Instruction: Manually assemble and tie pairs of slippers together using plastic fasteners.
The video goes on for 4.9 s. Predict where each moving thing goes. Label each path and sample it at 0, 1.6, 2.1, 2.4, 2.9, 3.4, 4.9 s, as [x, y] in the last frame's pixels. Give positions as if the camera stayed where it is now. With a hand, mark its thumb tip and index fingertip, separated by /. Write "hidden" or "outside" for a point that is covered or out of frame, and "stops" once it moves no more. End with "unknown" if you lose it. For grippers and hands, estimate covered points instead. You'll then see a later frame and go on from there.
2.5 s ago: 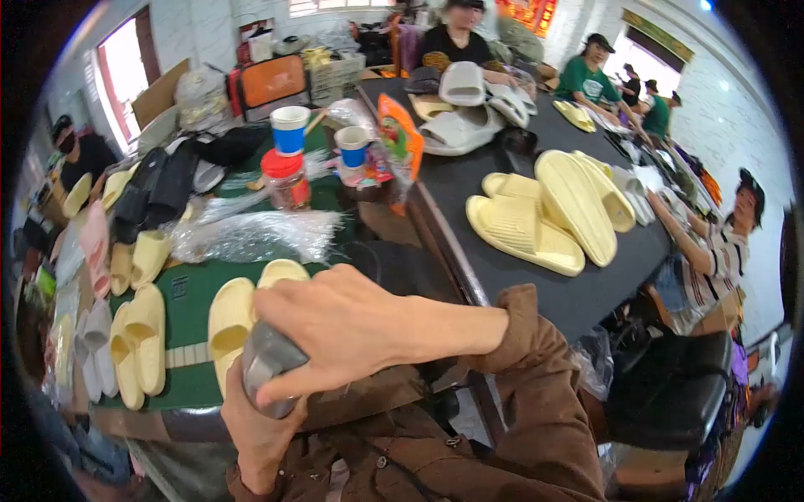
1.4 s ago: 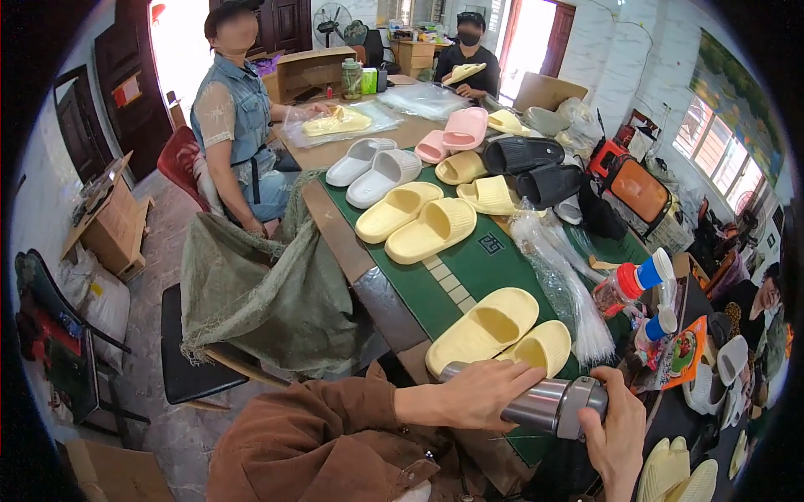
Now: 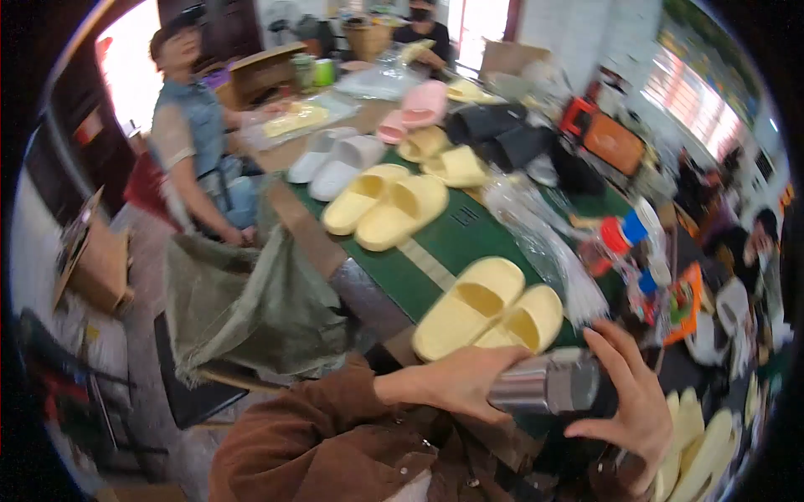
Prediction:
steel thermos with grey lid: [534, 385] [488, 380] [545, 371] [620, 348] [667, 334] [655, 333] [655, 331]
left hand: [505, 419]/[529, 359] [474, 427]/[504, 368] [515, 401]/[528, 331] [546, 397]/[583, 323] [468, 419]/[506, 394] [476, 418]/[511, 399] outside/[478, 499]
right hand: [572, 415]/[592, 337] [539, 428]/[556, 359] [542, 391]/[591, 307] [654, 345]/[707, 289] [691, 315]/[718, 305] [675, 310]/[697, 309] outside

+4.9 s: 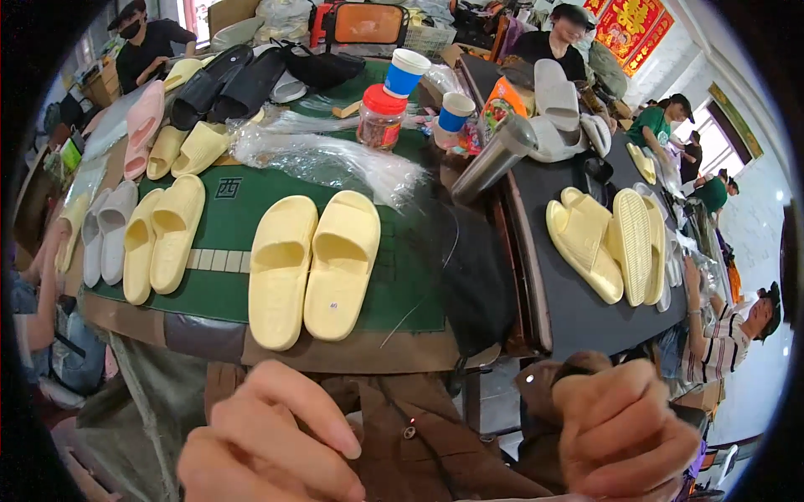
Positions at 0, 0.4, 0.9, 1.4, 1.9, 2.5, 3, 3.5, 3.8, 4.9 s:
pair of yellow slippers: [312, 267] [312, 267] [312, 267] [312, 267] [312, 267] [312, 267] [312, 268] [308, 267] [300, 257] [165, 243]
thin clear plastic fastener: [437, 276] [437, 276] [437, 276] [437, 276] [437, 276] [437, 276] [437, 276] [436, 289] [485, 285] hidden

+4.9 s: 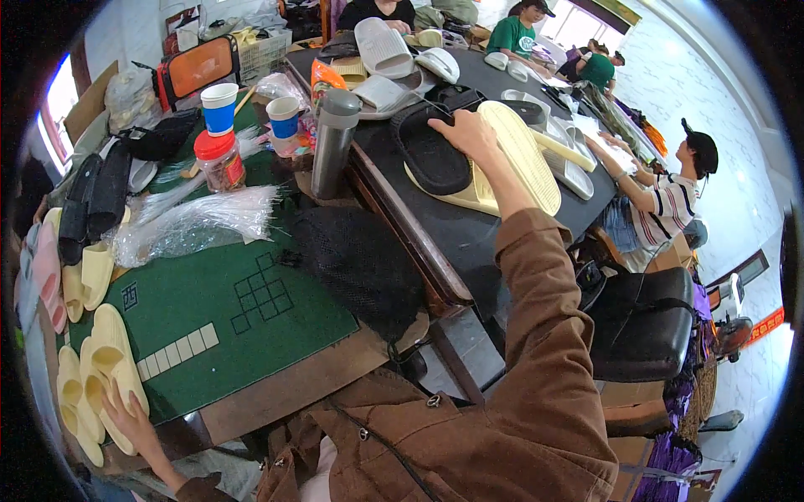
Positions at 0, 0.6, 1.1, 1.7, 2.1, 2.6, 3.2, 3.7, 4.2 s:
pair of black slippers: [435, 141] [504, 65] [366, 206] [236, 348] [250, 354] [252, 354] [257, 340] [261, 342] [253, 334]
left hand: [126, 395]/[110, 379] [171, 373]/[162, 345] [249, 394]/[221, 324] [181, 364]/[153, 336] [213, 371]/[179, 325] [199, 372]/[172, 333] [217, 348]/[190, 307] [225, 346]/[210, 323] [247, 347]/[249, 328]
right hand: [430, 123]/[452, 124] [524, 39]/[528, 42] [411, 111]/[397, 78] [296, 300]/[264, 281] [289, 327]/[268, 272] [311, 303]/[293, 259] [298, 311]/[282, 273] [256, 264]/[224, 248] [269, 344]/[259, 330]

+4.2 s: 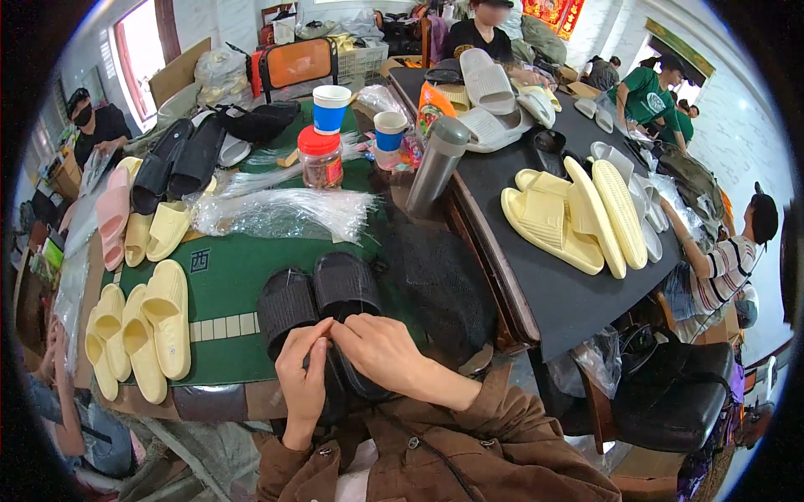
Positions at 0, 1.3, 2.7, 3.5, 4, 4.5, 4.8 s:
pair of black slippers: [325, 320] [325, 320] [329, 330] [333, 330] [331, 329] [333, 342] [333, 342]
left hand: [320, 339]/[327, 322] [300, 398]/[300, 389] [343, 325]/[326, 325] [343, 322]/[326, 319] [345, 323]/[327, 322] [303, 301]/[296, 294] [318, 253]/[313, 251]
right hand: [342, 342]/[337, 326] [385, 385]/[369, 376] [357, 328]/[337, 307] [309, 257]/[311, 251] [296, 240]/[294, 242] [306, 236]/[303, 231] [316, 231]/[314, 229]

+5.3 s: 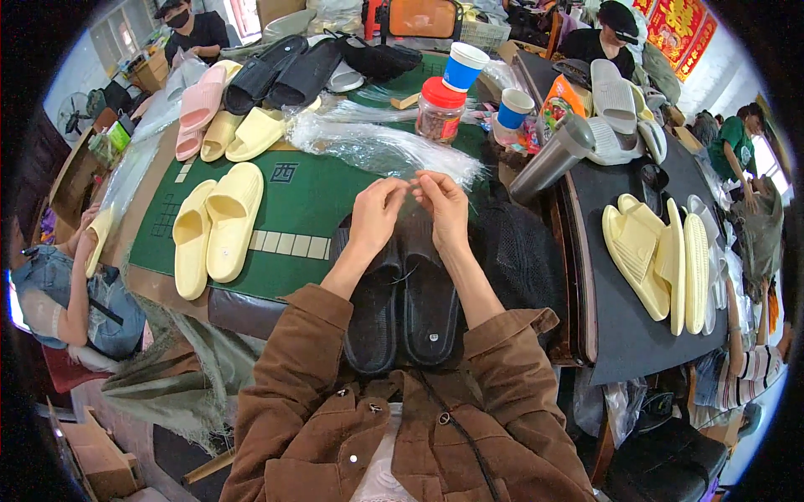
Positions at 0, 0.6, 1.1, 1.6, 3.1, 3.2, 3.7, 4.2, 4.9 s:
left hand: [402, 191]/[404, 185] [400, 193]/[401, 188] [402, 197]/[402, 195] [389, 198]/[388, 195] [389, 193]/[392, 192] [391, 193]/[393, 192] [390, 197]/[395, 196] [396, 200]/[403, 198] [399, 198]/[404, 196]
right hand: [425, 177]/[419, 173] [419, 182]/[412, 174] [407, 188]/[402, 184] [399, 189]/[394, 184] [402, 187]/[393, 181] [407, 181]/[396, 179] [479, 159]/[467, 156] [752, 333]/[757, 309] [663, 296]/[683, 289]

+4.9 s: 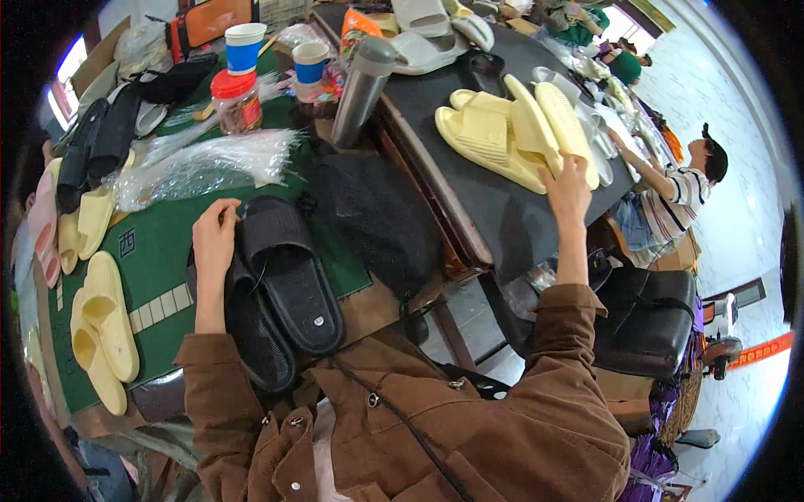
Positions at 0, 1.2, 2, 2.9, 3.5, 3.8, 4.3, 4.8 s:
pair of yellow slippers: [551, 131] [566, 119] [540, 128] [512, 141] [490, 150] [492, 158] [485, 152] [478, 149]
left hand: [229, 206]/[234, 201] [229, 209]/[233, 206] [231, 208]/[235, 204] [230, 210]/[233, 205] [229, 209]/[232, 205] [221, 206]/[224, 199] [238, 296]/[241, 280] [264, 337]/[251, 292]
right hand: [543, 168]/[562, 154] [643, 118]/[639, 118] [546, 146]/[565, 128] [511, 155]/[525, 119] [500, 150]/[500, 146] [542, 162]/[547, 164] [489, 126]/[516, 149] [507, 118]/[518, 129]

